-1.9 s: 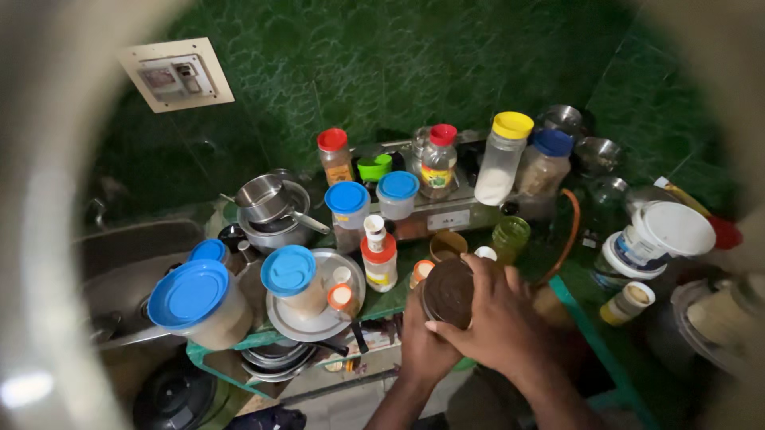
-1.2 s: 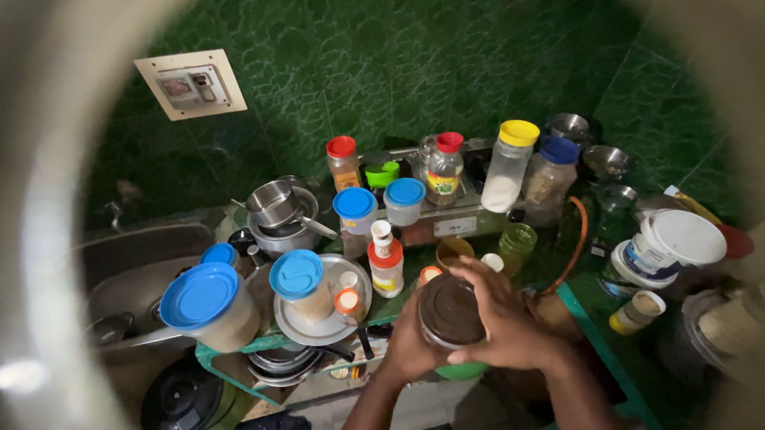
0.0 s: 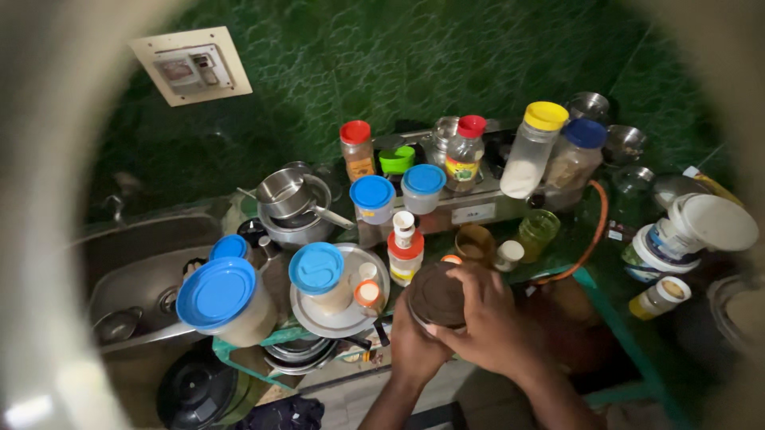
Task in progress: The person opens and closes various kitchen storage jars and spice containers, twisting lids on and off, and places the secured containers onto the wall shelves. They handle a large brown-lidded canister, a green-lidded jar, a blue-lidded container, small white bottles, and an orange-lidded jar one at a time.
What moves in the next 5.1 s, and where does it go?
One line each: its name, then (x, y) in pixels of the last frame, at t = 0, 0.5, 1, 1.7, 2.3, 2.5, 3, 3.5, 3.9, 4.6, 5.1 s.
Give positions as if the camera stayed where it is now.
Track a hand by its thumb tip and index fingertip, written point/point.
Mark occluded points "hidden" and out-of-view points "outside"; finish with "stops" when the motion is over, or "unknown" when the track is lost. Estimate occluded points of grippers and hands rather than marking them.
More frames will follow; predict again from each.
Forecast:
patterned plastic canister: (428, 327) (386, 336) (336, 356) (282, 352) (282, 351) (292, 355) (296, 330) (298, 332) (299, 339) (301, 333) (306, 328)
brown canister lid: (439, 294) (394, 304) (344, 323) (282, 315) (279, 323) (290, 326) (286, 292) (289, 293) (301, 302) (333, 280) (323, 284)
left hand: (462, 324)/(422, 277) (429, 333)/(387, 283) (390, 361)/(351, 290) (349, 336)/(294, 294) (361, 335)/(315, 284) (368, 348)/(324, 283) (357, 308)/(294, 278) (358, 306)/(291, 279) (362, 320)/(308, 277) (375, 327)/(302, 286) (370, 317)/(297, 279)
right hand: (432, 330)/(453, 268) (398, 336)/(412, 268) (373, 361)/(365, 292) (319, 353)/(331, 265) (318, 350)/(311, 273) (332, 358)/(320, 264) (335, 317)/(356, 223) (330, 341)/(340, 237) (333, 333)/(321, 266) (364, 244)/(364, 220) (357, 246)/(356, 242)

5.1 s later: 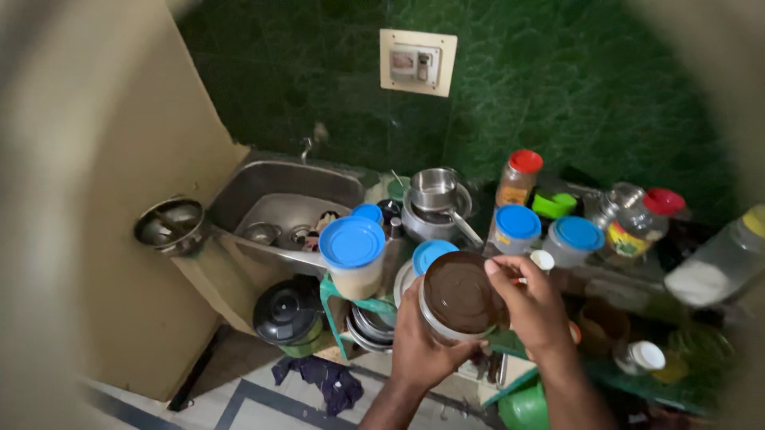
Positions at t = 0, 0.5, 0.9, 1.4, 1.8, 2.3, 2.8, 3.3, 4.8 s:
patterned plastic canister: (448, 328) (424, 181) (422, 160) (428, 183) (427, 180) (424, 182) (427, 173) stops
brown canister lid: (463, 293) (428, 156) (429, 140) (432, 157) (425, 152) (425, 155) (430, 150) stops
left hand: (483, 344)/(429, 273) (443, 196)/(410, 143) (429, 167)/(399, 129) (407, 157)/(411, 156) (402, 160)/(403, 159) (408, 155)/(407, 156) (409, 153)/(401, 153) (453, 134)/(450, 123) unknown
right hand: (494, 269)/(491, 264) (453, 158)/(447, 156) (452, 152)/(449, 149) (450, 171)/(457, 169) (444, 165)/(449, 155) (438, 156)/(448, 152) (442, 157)/(456, 156) (475, 137)/(484, 128) unknown

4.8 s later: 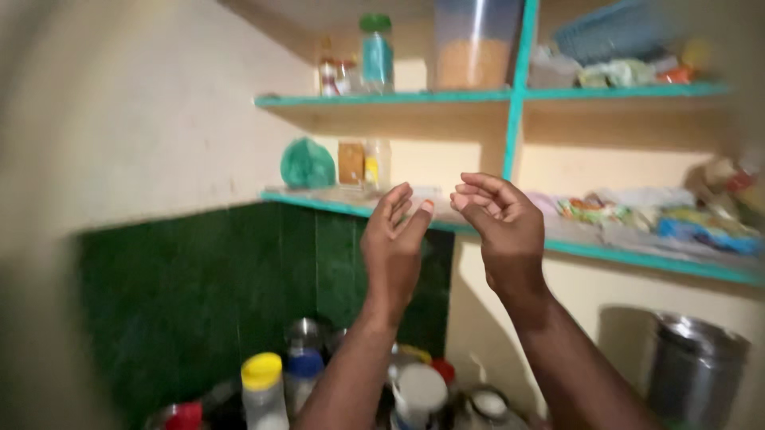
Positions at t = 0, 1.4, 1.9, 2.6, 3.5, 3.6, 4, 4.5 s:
clear jar with teal label: (377, 62) (344, 45) (340, 43) (342, 166) outside outside outside hidden
green jar lid: (375, 23) (339, 12) (314, 1) (313, 111) outside outside hidden hidden
left hand: (425, 209)/(408, 187) (364, 80)/(332, 54) (348, 49)/(318, 30) (359, 182)/(317, 168) outside outside outside outside
right hand: (462, 202)/(465, 179) (350, 55)/(362, 74) (384, 33)/(380, 48) (380, 191)/(376, 182) outside outside unknown

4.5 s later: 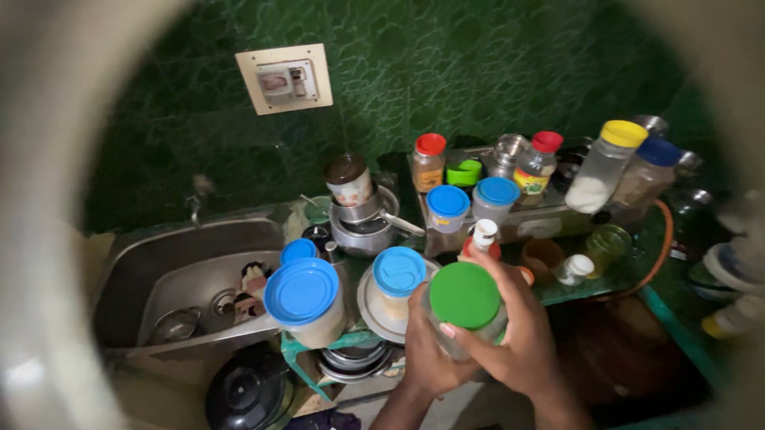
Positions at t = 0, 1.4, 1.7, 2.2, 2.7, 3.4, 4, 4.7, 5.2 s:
clear jar with teal label: (460, 334) (479, 331) (484, 336) (482, 352) (498, 377) (552, 379) (551, 367) (516, 355) (507, 356)
green jar lid: (465, 295) (492, 296) (492, 298) (498, 321) (527, 355) (581, 352) (574, 336) (522, 318) (507, 319)
left hand: (490, 347)/(438, 280) (509, 353)/(452, 287) (517, 358)/(450, 291) (507, 370)/(450, 308) (534, 399)/(473, 335) (577, 387)/(513, 339) (579, 381)/(517, 322) (545, 380)/(478, 305) (532, 381)/(470, 306)
right hand: (447, 327)/(474, 251) (485, 326)/(505, 252) (509, 315)/(535, 251) (497, 358)/(531, 277) (506, 388)/(540, 302) (562, 379)/(598, 307) (560, 373)/(602, 283) (544, 339)/(565, 269) (543, 322)/(567, 270)

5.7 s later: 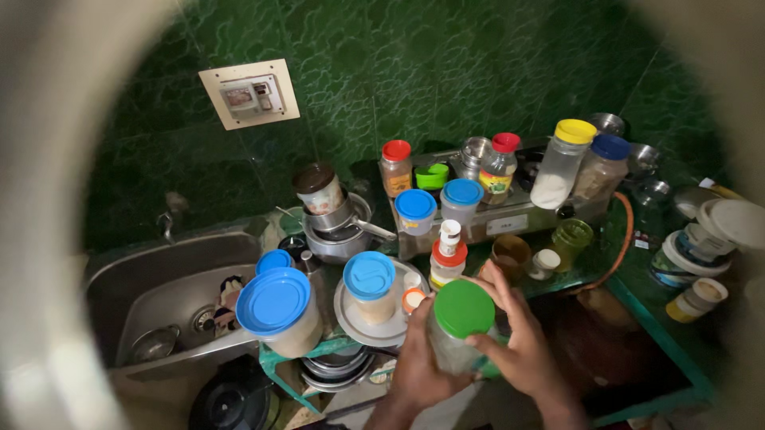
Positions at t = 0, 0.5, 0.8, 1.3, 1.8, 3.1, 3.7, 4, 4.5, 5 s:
clear jar with teal label: (458, 348) (456, 341) (455, 332) (465, 341) (521, 360) (501, 62) (474, 118) (478, 132) (480, 141) (491, 143)
green jar lid: (464, 309) (464, 306) (477, 292) (487, 305) (524, 322) (507, 52) (474, 108) (479, 121) (484, 129) (488, 123)
left hand: (478, 377)/(432, 295) (474, 373)/(429, 291) (473, 367)/(431, 291) (483, 374)/(431, 300) (528, 391)/(489, 311) (511, 111)/(472, 49) (479, 151)/(459, 114) (483, 165)/(466, 126) (485, 156)/(460, 128) (486, 132)/(461, 125)
right hand: (463, 337)/(495, 260) (454, 341)/(481, 263) (471, 316)/(480, 280) (485, 292)/(491, 277) (535, 303)/(532, 285) (512, 71)/(521, 31) (476, 118)/(483, 100) (477, 130)/(488, 112) (480, 135)/(489, 126) (493, 122)/(508, 112)

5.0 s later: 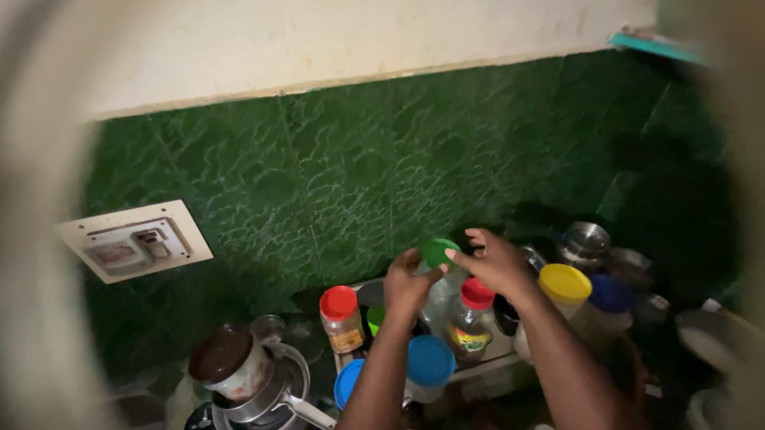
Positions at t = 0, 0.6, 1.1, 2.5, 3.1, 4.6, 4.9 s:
left hand: (444, 269)/(413, 251) (614, 303)/(565, 259) outside unknown
right hand: (452, 254)/(471, 232) (661, 311)/(636, 261) unknown

